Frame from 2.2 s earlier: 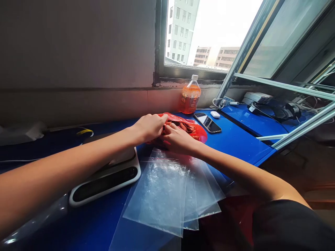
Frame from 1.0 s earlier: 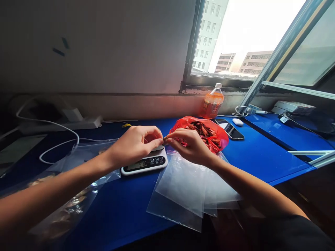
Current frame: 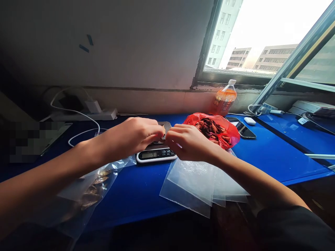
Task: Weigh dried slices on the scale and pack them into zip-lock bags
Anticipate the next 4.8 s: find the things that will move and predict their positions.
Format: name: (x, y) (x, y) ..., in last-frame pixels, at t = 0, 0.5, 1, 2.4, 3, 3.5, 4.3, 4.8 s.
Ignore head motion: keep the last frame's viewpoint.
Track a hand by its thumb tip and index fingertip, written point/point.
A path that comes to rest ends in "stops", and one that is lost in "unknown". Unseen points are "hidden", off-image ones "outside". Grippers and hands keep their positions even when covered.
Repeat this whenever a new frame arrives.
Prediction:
small dark dried slice: hidden hidden hidden (148, 138) (148, 138) (148, 138) (152, 118) hidden
left hand: (162, 136)/(162, 143) (157, 141)/(157, 150) (159, 142)/(160, 152) (115, 132)/(118, 133) (124, 146)/(127, 140) (122, 145)/(126, 138) (155, 117)/(152, 119) (208, 125)/(211, 127)
right hand: (168, 141)/(171, 149) (168, 147)/(175, 153) (170, 149)/(174, 155) (179, 136)/(180, 141) (182, 142)/(184, 147) (181, 143)/(185, 149) (204, 114)/(204, 117) (226, 103)/(223, 106)

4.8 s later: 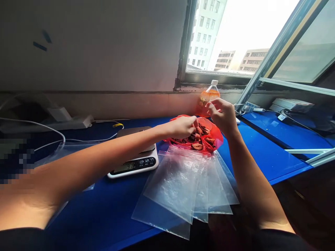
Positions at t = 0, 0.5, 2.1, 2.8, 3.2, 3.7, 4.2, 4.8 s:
clear zip-lock bag: (173, 185) (173, 185) (173, 185) (173, 185) (174, 186) (98, 237) (113, 245) (108, 239)
left hand: (191, 130)/(194, 131) (178, 136)/(182, 138) (122, 140)/(123, 144) (95, 141)/(100, 141) (88, 141)/(96, 139) (94, 158)/(109, 151) (105, 162)/(118, 157) (109, 194)/(116, 196)
right hand: (208, 105)/(205, 109) (192, 134)/(189, 137) (185, 134)/(192, 137) (186, 163)/(185, 160) (192, 150)/(191, 153) (146, 162)/(143, 171) (132, 196)/(133, 205) (129, 187)/(127, 194)

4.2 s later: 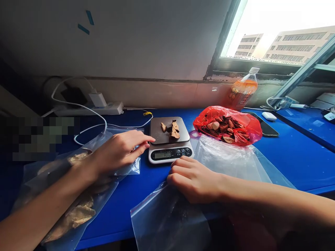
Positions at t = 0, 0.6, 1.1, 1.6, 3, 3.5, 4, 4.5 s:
clear zip-lock bag: (170, 220) (175, 215) (178, 216) (179, 215) (171, 204) (160, 212) (165, 207) (161, 208)
broad tan dried slice: (175, 134) (175, 134) (175, 134) (175, 134) (175, 137) (169, 159) (161, 198) (157, 194)
dark-edged dried slice: (175, 125) (175, 125) (175, 125) (175, 125) (175, 125) (175, 125) (172, 131) (170, 187)
left hand: (147, 145)/(155, 142) (161, 175)/(167, 178) (163, 178)/(165, 183) (156, 169)/(158, 182) (153, 181)/(156, 195) (151, 177)/(153, 190) (150, 175)/(153, 186) (152, 172)/(153, 181)
right hand: (175, 179)/(176, 188) (175, 171)/(175, 177) (173, 172)/(174, 178) (172, 183)/(171, 190) (173, 142)/(173, 139) (172, 174)/(171, 176) (177, 133)/(174, 132) (161, 128)/(162, 126)

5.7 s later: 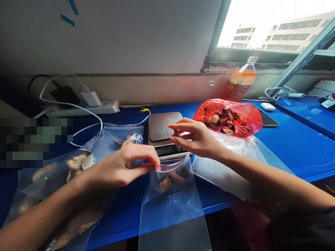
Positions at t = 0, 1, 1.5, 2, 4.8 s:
clear zip-lock bag: (173, 208) (168, 210) (159, 214) (173, 182) (69, 162)
broad tan dried slice: (165, 184) (163, 184) (158, 187) (166, 176) hidden
dark-edged dried slice: (178, 178) (179, 177) (174, 178) (182, 168) hidden
left hand: (154, 165)/(156, 175) (155, 163)/(157, 173) (153, 162)/(155, 169) (149, 148)/(148, 149) (114, 127)/(107, 112)
right hand: (171, 139)/(164, 131) (170, 162)/(158, 162) (166, 166)/(179, 177) (177, 141)/(174, 135) (213, 114)/(211, 116)

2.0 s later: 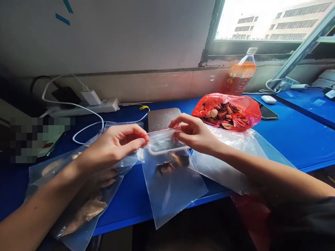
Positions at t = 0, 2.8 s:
clear zip-lock bag: (172, 174) (73, 157)
left hand: (147, 142)/(146, 144) (114, 124)/(107, 109)
right hand: (175, 136)/(172, 130) (212, 109)/(209, 110)

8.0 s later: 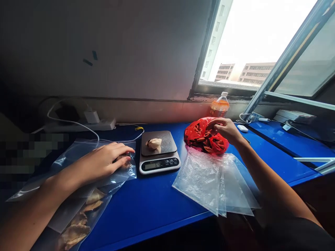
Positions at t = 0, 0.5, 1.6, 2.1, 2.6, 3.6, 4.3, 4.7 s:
clear zip-lock bag: (198, 180) (198, 180) (198, 180) (198, 180) (198, 180) (195, 172) (138, 227) (139, 230)
brown and black dried slice: (177, 133) (168, 138) (162, 138) stops
left hand: (129, 158)/(133, 154) (131, 162)/(135, 157) (130, 164)/(136, 160) (131, 165)/(135, 160) (130, 166)/(135, 161) (126, 157)/(135, 149) (143, 167)/(145, 170) (141, 170)/(145, 174)
right hand: (214, 127)/(207, 128) (169, 140)/(163, 141) (215, 126)/(215, 127) unknown

